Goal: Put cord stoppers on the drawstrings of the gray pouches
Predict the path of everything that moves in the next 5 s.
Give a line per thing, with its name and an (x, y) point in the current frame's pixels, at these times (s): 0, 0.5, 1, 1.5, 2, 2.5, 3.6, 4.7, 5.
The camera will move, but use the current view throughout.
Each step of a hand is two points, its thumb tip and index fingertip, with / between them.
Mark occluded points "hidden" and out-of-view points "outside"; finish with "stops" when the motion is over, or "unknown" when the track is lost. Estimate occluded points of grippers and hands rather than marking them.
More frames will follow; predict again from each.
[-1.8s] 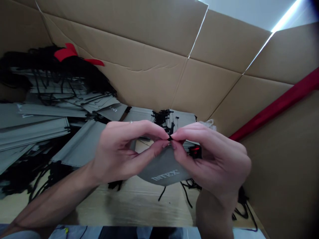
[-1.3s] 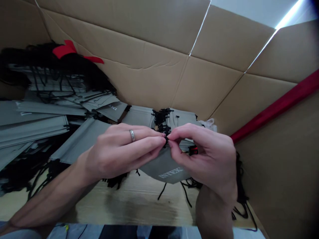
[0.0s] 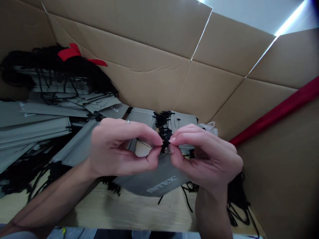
gray INTEX drawstring pouch: (156, 174) (161, 162) (153, 166) (152, 167) (159, 180) (165, 174) (166, 167) (157, 180) (147, 206)
left hand: (159, 146)/(161, 145) (163, 148)/(165, 149) (171, 149)/(173, 141) (157, 145)/(164, 156) (171, 158)/(170, 164) (174, 150)/(156, 165) (166, 151)/(169, 152) (168, 151)/(158, 164) (168, 174)/(154, 189)
right hand: (174, 141)/(171, 147) (173, 141)/(170, 146) (179, 135)/(178, 139) (169, 151)/(171, 148) (175, 148)/(176, 147) (174, 147)/(184, 138) (178, 147)/(176, 151) (176, 156)/(179, 156) (181, 171)/(188, 166)

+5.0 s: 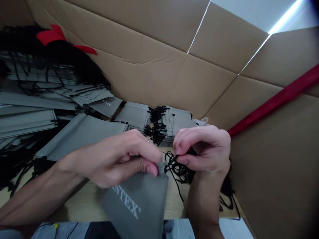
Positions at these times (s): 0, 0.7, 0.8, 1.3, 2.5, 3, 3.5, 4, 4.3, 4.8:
gray INTEX drawstring pouch: (137, 198) (142, 181) (150, 169) (136, 175) (139, 168) (136, 169) (137, 171) (154, 170) (153, 168) (164, 156)
left hand: (159, 167)/(145, 182) (161, 153)/(141, 162) (163, 144)/(147, 155) (164, 111)/(151, 134) (148, 106)/(139, 133) (146, 106)/(132, 132) (150, 102)/(135, 131) unknown
right hand: (173, 164)/(179, 158) (168, 152)/(171, 149) (169, 139)/(172, 144) (156, 140)/(160, 151) (160, 139)/(161, 134) (162, 134)/(159, 130) (169, 142)/(166, 129) (176, 133)/(177, 126) (160, 145)/(173, 131) (172, 129)/(178, 131)

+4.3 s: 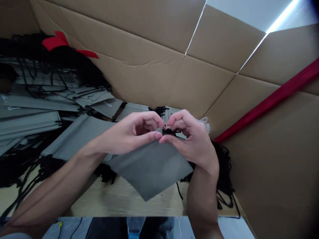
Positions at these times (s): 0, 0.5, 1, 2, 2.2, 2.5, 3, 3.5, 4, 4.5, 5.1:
gray INTEX drawstring pouch: (150, 163) (159, 152) (161, 149) (157, 157) (153, 165) (156, 159) (156, 163) (160, 180) (157, 157) (155, 185) (153, 160)
left hand: (164, 136)/(165, 135) (166, 130)/(164, 127) (162, 134)/(166, 134) (156, 138)/(156, 142) (155, 142)/(154, 144) (155, 136)/(158, 135) (155, 139)/(155, 144) (155, 141)/(157, 141) (154, 143)/(158, 145) (157, 151)/(159, 150) (163, 140)/(161, 142)
right hand: (156, 142)/(169, 129) (166, 127)/(172, 128) (169, 133)/(168, 133) (166, 137)/(162, 139) (163, 141)/(163, 141) (166, 134)/(164, 134) (166, 138)/(159, 145) (167, 138)/(166, 141) (169, 138)/(162, 146) (168, 143)/(165, 155) (172, 134)/(167, 141)

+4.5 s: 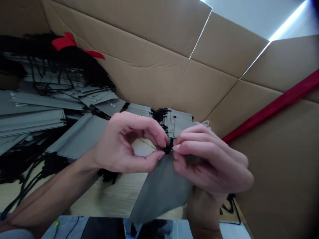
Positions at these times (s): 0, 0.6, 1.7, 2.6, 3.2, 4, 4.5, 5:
gray INTEX drawstring pouch: (162, 186) (160, 161) (155, 182) (145, 172) (154, 149) (155, 170) (138, 198) (139, 184)
left hand: (163, 153)/(166, 151) (169, 142)/(168, 144) (163, 147)/(162, 160) (164, 140)/(153, 151) (165, 140)/(167, 139) (164, 139)/(151, 151) (161, 160)/(152, 174) (158, 143)/(144, 154)
right hand: (174, 145)/(174, 157) (178, 136)/(175, 143) (173, 154)/(178, 152) (177, 142)/(175, 139) (171, 139)/(165, 145) (171, 148)/(171, 131) (169, 165)/(175, 155) (168, 152)/(168, 123)

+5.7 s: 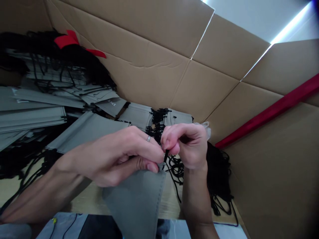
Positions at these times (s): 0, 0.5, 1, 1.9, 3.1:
gray INTEX drawstring pouch: (136, 198) (138, 173) (139, 170) (145, 166) (157, 153)
left hand: (157, 161)/(141, 171) (155, 139)/(143, 154) (153, 137)/(140, 152) (147, 144)/(142, 159) (154, 137)/(146, 143)
right hand: (167, 152)/(166, 147) (176, 140)/(164, 133) (170, 139)/(167, 147) (170, 133)/(167, 142) (182, 125)/(179, 128)

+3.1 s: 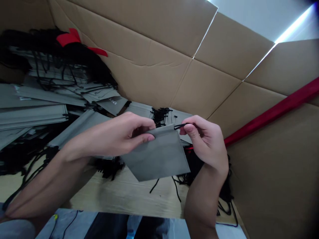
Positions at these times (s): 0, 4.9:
left hand: (155, 136)/(147, 143) (36, 88)/(40, 96)
right hand: (183, 125)/(179, 127) (92, 132)/(73, 135)

